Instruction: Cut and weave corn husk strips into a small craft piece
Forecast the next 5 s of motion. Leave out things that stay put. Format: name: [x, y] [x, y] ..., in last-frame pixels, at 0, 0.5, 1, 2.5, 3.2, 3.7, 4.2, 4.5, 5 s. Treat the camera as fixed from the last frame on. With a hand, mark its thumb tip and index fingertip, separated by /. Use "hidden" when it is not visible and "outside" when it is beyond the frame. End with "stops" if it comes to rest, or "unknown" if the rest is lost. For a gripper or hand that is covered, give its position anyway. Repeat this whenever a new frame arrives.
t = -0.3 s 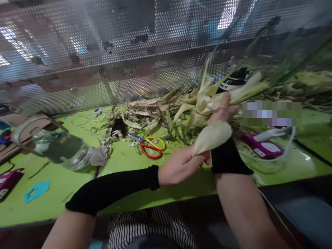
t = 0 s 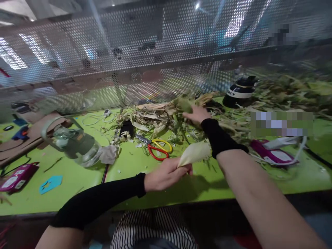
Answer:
ear of corn with green husks: [187, 107] [194, 107] [195, 119] stops
pale corn husk piece: [195, 153] [148, 130] [142, 134] [143, 131] [146, 131] [145, 133] [145, 133] [146, 133] [144, 130]
green water bottle with handle: [77, 144] [77, 144] [77, 144] [77, 144] [77, 144] [79, 132] [88, 125] [93, 122] [92, 122]
left hand: [189, 168]/[189, 177] [156, 136]/[158, 146] [142, 127]/[151, 129] [145, 131]/[145, 135] [139, 143]/[135, 143] [96, 146]/[65, 134] unknown
right hand: [185, 108]/[194, 104] [178, 107]/[177, 99] [145, 135]/[146, 135] [146, 134]/[150, 135] [149, 132]/[154, 133] [146, 134]/[149, 136] [148, 133]/[151, 136] stops

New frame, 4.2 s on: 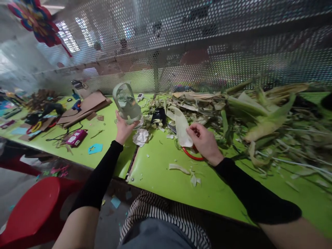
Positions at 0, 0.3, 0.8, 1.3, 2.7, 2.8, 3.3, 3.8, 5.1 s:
pale corn husk piece: [182, 127] [182, 127] [182, 124] [183, 126] [184, 132] [185, 132] [184, 133] [182, 130] [183, 134]
right hand: [185, 128]/[188, 131] [186, 128]/[189, 130] [187, 127]/[191, 130] [187, 128]/[192, 130] [182, 133]/[186, 135] [182, 132]/[185, 135] [180, 132]/[183, 135] [182, 130]/[187, 135] [178, 132]/[192, 141]

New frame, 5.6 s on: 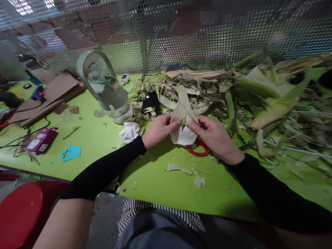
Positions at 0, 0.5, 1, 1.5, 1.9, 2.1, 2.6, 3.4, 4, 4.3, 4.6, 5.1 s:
pale corn husk piece: [183, 119] [174, 115] [186, 121] [185, 122] [184, 122] [184, 122] [182, 120] [182, 124] [183, 123] [183, 124] [183, 121] [187, 124]
left hand: [180, 122]/[177, 125] [179, 118]/[174, 118] [185, 121]/[183, 128] [185, 121]/[181, 132] [187, 124]/[182, 134] [185, 122]/[183, 131] [182, 120]/[181, 123] [182, 127]/[179, 130] [181, 127]/[177, 130] [180, 128]/[182, 129] [173, 123]/[173, 123] [190, 128]/[181, 130]
right hand: [184, 124]/[186, 127] [189, 120]/[187, 119] [179, 127]/[185, 125] [180, 126]/[187, 127] [181, 124]/[189, 125] [182, 123]/[191, 125] [183, 121]/[188, 125] [179, 125]/[187, 131] [180, 125]/[185, 129] [179, 127]/[183, 130] [186, 129]/[185, 129] [187, 125]/[185, 128]

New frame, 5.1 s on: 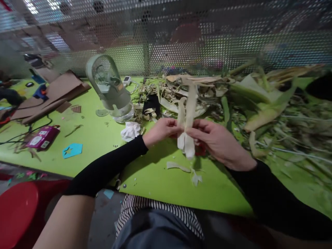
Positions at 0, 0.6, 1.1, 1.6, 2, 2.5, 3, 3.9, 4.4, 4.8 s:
pale corn husk piece: [187, 124] [184, 125] [185, 126] [182, 125] [188, 130] [187, 133] [189, 129] [161, 116] [163, 120] [157, 112]
left hand: [189, 129]/[180, 131] [184, 130]/[191, 133] [188, 127]/[186, 135] [185, 124]/[183, 133] [189, 131]/[190, 139] [194, 130]/[199, 137] [193, 128]/[190, 137] [172, 93]/[169, 104] [175, 99]/[173, 107] [169, 86]/[165, 99]
right hand: [187, 125]/[185, 129] [181, 127]/[189, 128] [179, 128]/[188, 128] [177, 130]/[185, 130] [190, 119]/[194, 123] [192, 117]/[197, 129] [194, 116]/[194, 122] [311, 84]/[307, 93] [220, 137]/[217, 132] [215, 133]/[213, 128]

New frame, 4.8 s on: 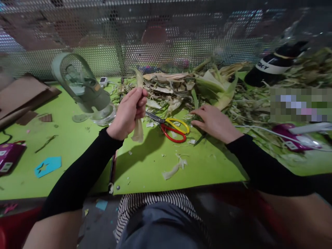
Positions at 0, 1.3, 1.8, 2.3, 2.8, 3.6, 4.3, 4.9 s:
pale corn husk piece: [139, 107] [137, 101] [145, 112] [143, 115] [149, 124] [154, 108] [155, 105] [159, 109]
left hand: [146, 82]/[145, 94] [147, 83]/[146, 95] [154, 97]/[155, 107] [149, 97]/[154, 103] [158, 110]/[161, 117] [155, 103]/[156, 113] [155, 104]/[155, 104] [157, 115]/[156, 118]
right hand: [191, 120]/[189, 116] [196, 109]/[200, 105] [157, 104]/[157, 110] [164, 101]/[164, 107] [163, 104]/[160, 108] [159, 108]/[156, 109] [158, 111]/[157, 112] [159, 109]/[158, 111]

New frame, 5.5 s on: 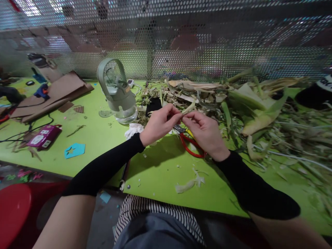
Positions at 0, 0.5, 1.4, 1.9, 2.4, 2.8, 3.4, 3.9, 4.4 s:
pale corn husk piece: [183, 113] [176, 118] [178, 119] [171, 123] [171, 131] [176, 132] [185, 136] [184, 135] [187, 139]
left hand: [182, 114]/[178, 117] [173, 116]/[173, 116] [178, 116]/[176, 119] [178, 116]/[178, 117] [178, 116]/[176, 115] [183, 118]/[180, 116] [181, 116]/[178, 119] [180, 116]/[178, 119] [182, 120]/[178, 123]
right hand: [181, 118]/[180, 120] [180, 124]/[178, 125] [180, 122]/[175, 126] [181, 120]/[178, 122] [176, 120]/[176, 121] [176, 120]/[176, 124] [178, 120]/[185, 124] stops

